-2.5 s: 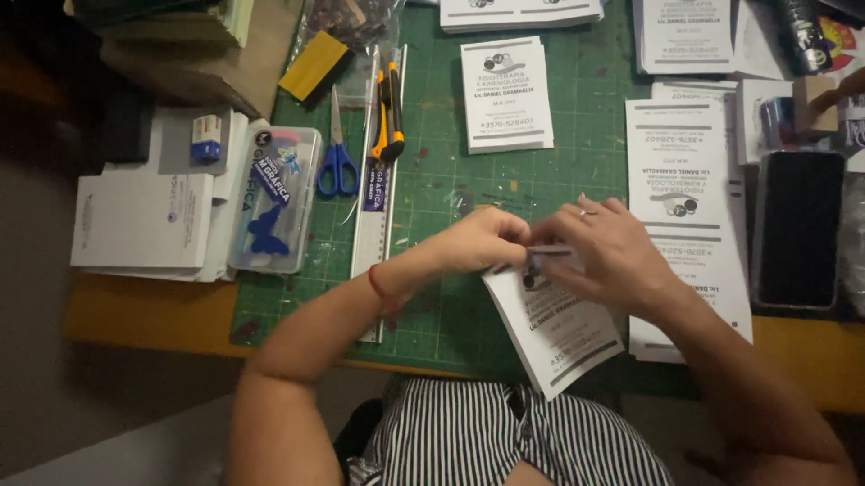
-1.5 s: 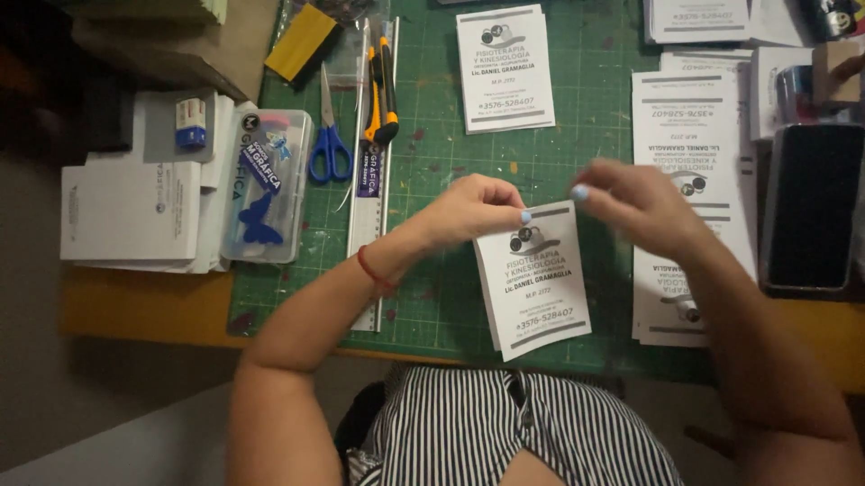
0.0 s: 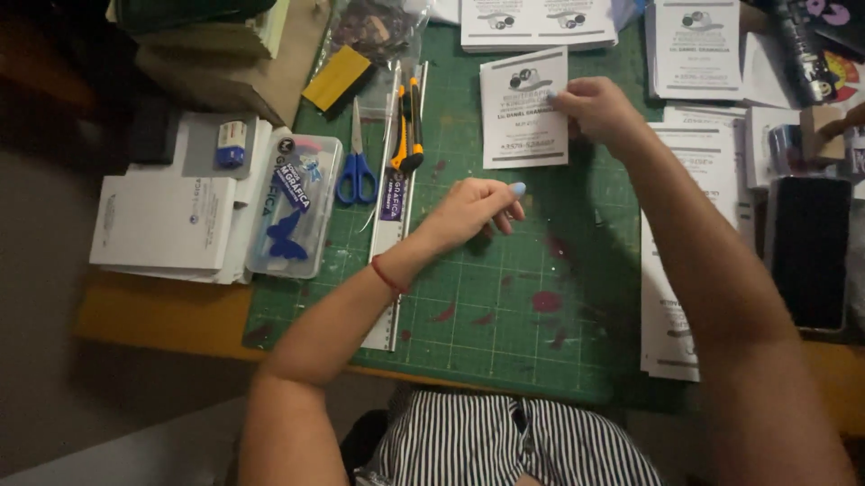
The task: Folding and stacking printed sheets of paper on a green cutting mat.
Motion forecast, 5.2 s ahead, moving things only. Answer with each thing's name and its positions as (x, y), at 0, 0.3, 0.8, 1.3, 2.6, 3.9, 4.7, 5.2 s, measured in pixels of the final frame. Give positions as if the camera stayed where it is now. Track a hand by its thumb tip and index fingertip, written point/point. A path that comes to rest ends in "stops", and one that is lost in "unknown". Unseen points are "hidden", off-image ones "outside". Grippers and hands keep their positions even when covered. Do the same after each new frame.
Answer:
printed paper sheet: (524, 109) (524, 118) (542, 109) stops
printed paper sheet: (669, 257) (669, 257) (669, 257) (669, 257) (672, 156) (558, 229) (564, 186) (564, 188)
left hand: (521, 190)/(520, 221) (520, 193)/(520, 222) (524, 193)/(524, 224) (523, 195)/(524, 223) (527, 194)/(530, 235) (513, 176)/(547, 190) (523, 207)/(516, 153) (525, 205)/(523, 165)
right hand: (550, 99)/(551, 114) (546, 104)/(574, 110) (697, 152)/(691, 129) (684, 186)/(683, 137) (774, 101)/(777, 121) (613, 209)/(613, 202) (603, 200)/(600, 184) (601, 203)/(595, 192)

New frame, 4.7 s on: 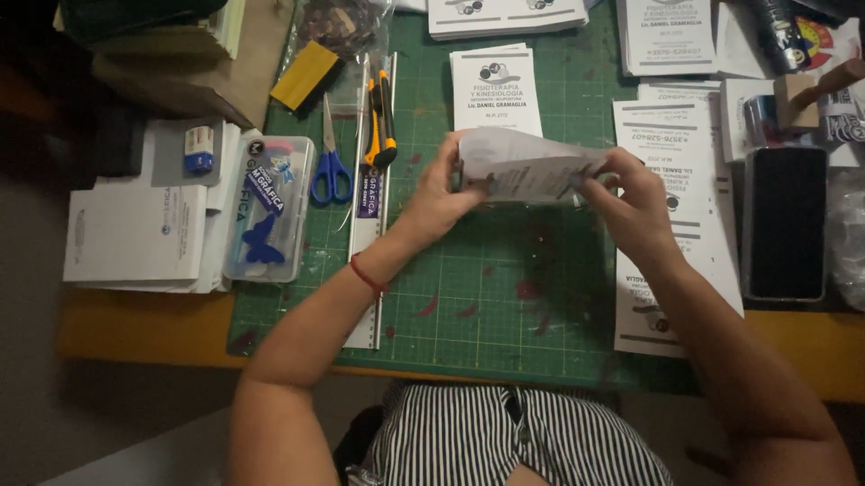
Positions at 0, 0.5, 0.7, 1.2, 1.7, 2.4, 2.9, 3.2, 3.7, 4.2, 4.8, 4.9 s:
printed paper sheet: (531, 173) (532, 175) (530, 174) (527, 177) (523, 175) (520, 175) (533, 167) (540, 165) (532, 185) (537, 321) (539, 291) (540, 293)
left hand: (497, 196)/(486, 142) (500, 194)/(495, 154) (501, 189)/(496, 153) (491, 188)/(487, 151) (500, 190)/(486, 146) (499, 189)/(485, 148) (495, 178)/(486, 156) (493, 166)/(486, 156) (481, 164)/(481, 165) (515, 268)/(519, 269) (518, 250)/(518, 250) (520, 251)/(519, 251)
right hand: (577, 184)/(574, 168) (576, 187)/(570, 176) (578, 187)/(570, 178) (576, 184)/(563, 174) (580, 188)/(564, 170) (575, 186)/(558, 179) (590, 175)/(578, 165) (601, 168)/(587, 162) (590, 177)/(580, 154) (530, 264)/(536, 257) (572, 196)/(567, 215) (554, 211)/(550, 228)

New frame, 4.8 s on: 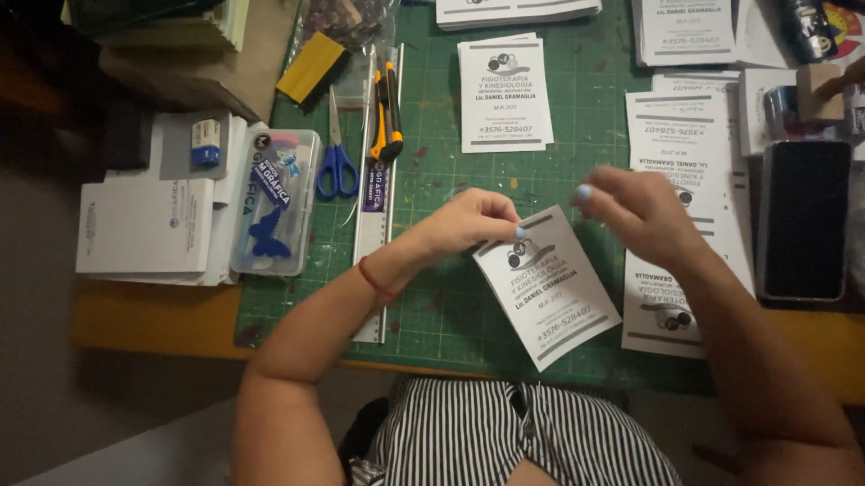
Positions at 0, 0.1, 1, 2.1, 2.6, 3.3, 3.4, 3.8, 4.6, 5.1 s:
printed paper sheet: (546, 286) (548, 288) (586, 218) (508, 84) stops
printed paper sheet: (683, 203) (683, 203) (683, 203) (683, 203) (683, 203) (683, 203) (683, 203) (683, 203) (665, 265) (647, 262)
left hand: (524, 244)/(525, 244) (527, 245)/(526, 245) (501, 181)/(502, 191) (502, 186)/(495, 141) (506, 195)/(493, 133) (505, 194)/(491, 135) (505, 194)/(491, 135) (506, 193)/(494, 134) (512, 198)/(510, 164) (514, 196)/(514, 173)
right hand: (581, 189)/(576, 208) (563, 205)/(558, 222) (628, 139)/(611, 166) (647, 63)/(651, 51) (679, 178)/(679, 104) (671, 177)/(668, 99) (671, 175)/(667, 103) (672, 174)/(672, 128) (664, 195)/(668, 133) (672, 169)/(672, 155)

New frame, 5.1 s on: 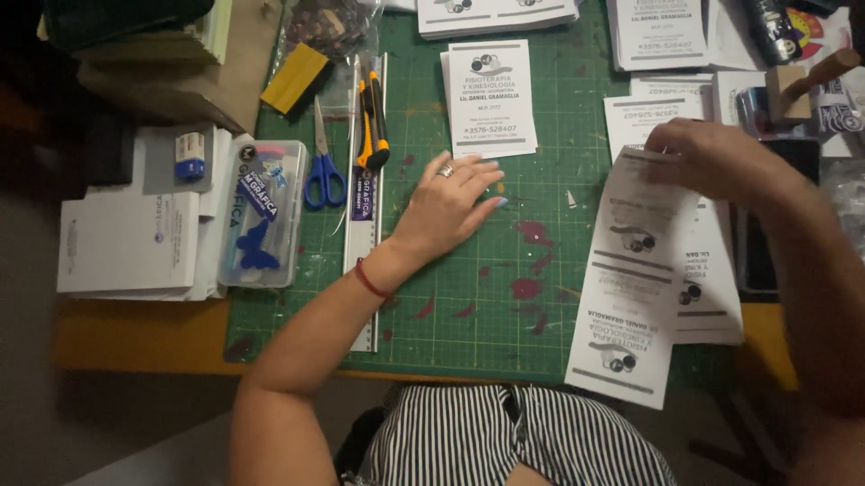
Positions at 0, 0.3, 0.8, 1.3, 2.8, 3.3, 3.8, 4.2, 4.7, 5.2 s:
printed paper sheet: (631, 266) (601, 120) (494, 241) (514, 230) (515, 177) stops
left hand: (502, 202)/(501, 179) (459, 180)/(489, 241) (465, 185)/(477, 166) (500, 218)/(524, 222) (481, 175)/(474, 137) (484, 173)/(479, 149) stops
right hand: (653, 172)/(653, 158) (755, 80)/(777, 67) (559, 326)/(553, 312) (555, 212)/(558, 209) (564, 180)/(560, 187) stops

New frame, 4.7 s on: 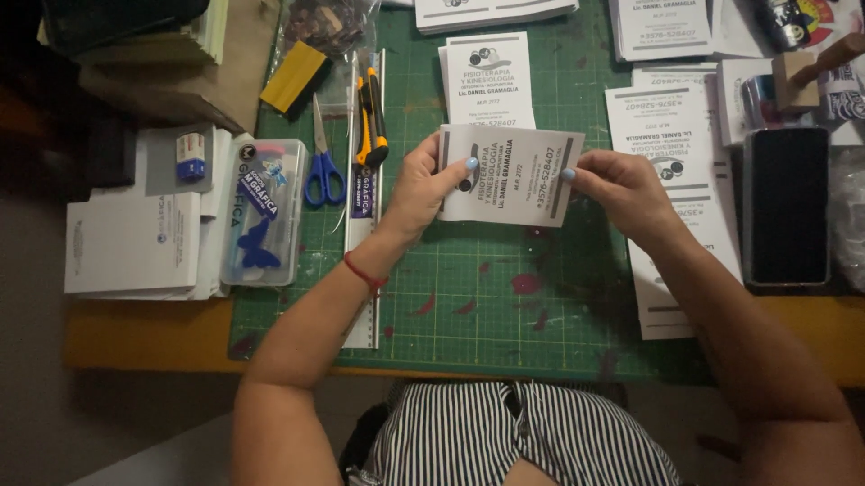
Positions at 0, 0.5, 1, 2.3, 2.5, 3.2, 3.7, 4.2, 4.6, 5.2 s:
printed paper sheet: (510, 175) (508, 175) (508, 175) (544, 287) (540, 329) (562, 277) (545, 237) (535, 220) (549, 197) (559, 106)
left hand: (481, 162)/(473, 143) (483, 162)/(475, 143) (482, 161)/(473, 138) (514, 227)/(514, 232) (523, 256)/(521, 261) (515, 227)/(512, 232) (499, 199)/(497, 205) (491, 186)/(489, 192) (487, 179)/(488, 184) (489, 179)/(486, 192)
right hand: (568, 172)/(559, 181) (569, 174)/(558, 179) (569, 171)/(556, 178) (563, 209)/(541, 208) (522, 247)/(518, 251) (561, 197)/(569, 227) (613, 168)/(591, 194) (581, 201)/(567, 186) (609, 186)/(602, 193) (616, 115)/(608, 120)

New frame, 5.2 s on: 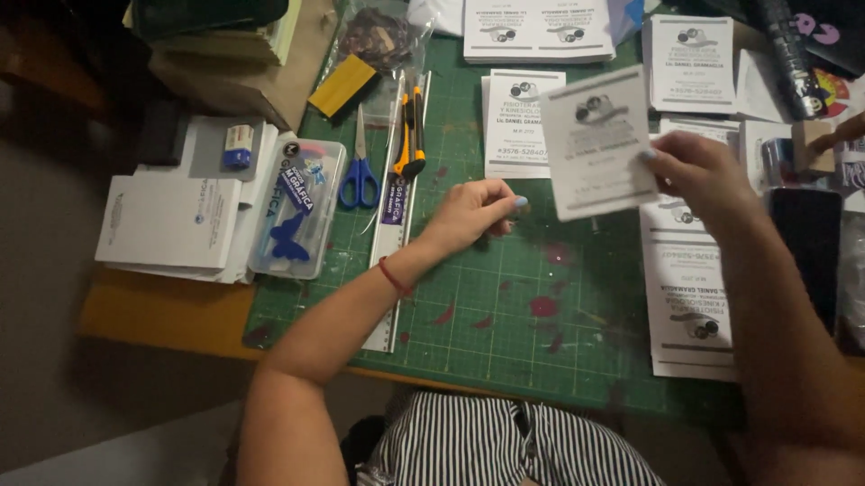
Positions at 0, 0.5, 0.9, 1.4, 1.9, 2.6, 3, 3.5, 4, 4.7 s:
printed paper sheet: (600, 143) (543, 112) stops
printed paper sheet: (683, 250) (683, 250) (683, 250) (683, 250) (683, 250) (701, 249) (641, 241) (543, 227) (562, 249) (564, 195)
left hand: (522, 203)/(517, 214) (523, 205)/(517, 218) (526, 207)/(517, 222) (525, 208)/(518, 221) (525, 208)/(516, 221) (526, 207)/(517, 220) (524, 211)/(550, 268) (506, 192)/(522, 200) (527, 217)/(548, 238) (525, 209)/(514, 181)
right hand: (648, 159)/(638, 162) (598, 117)/(602, 114) (705, 156)/(703, 146) (687, 199)/(680, 135) (678, 197)/(683, 123) (714, 153)/(709, 139) unknown

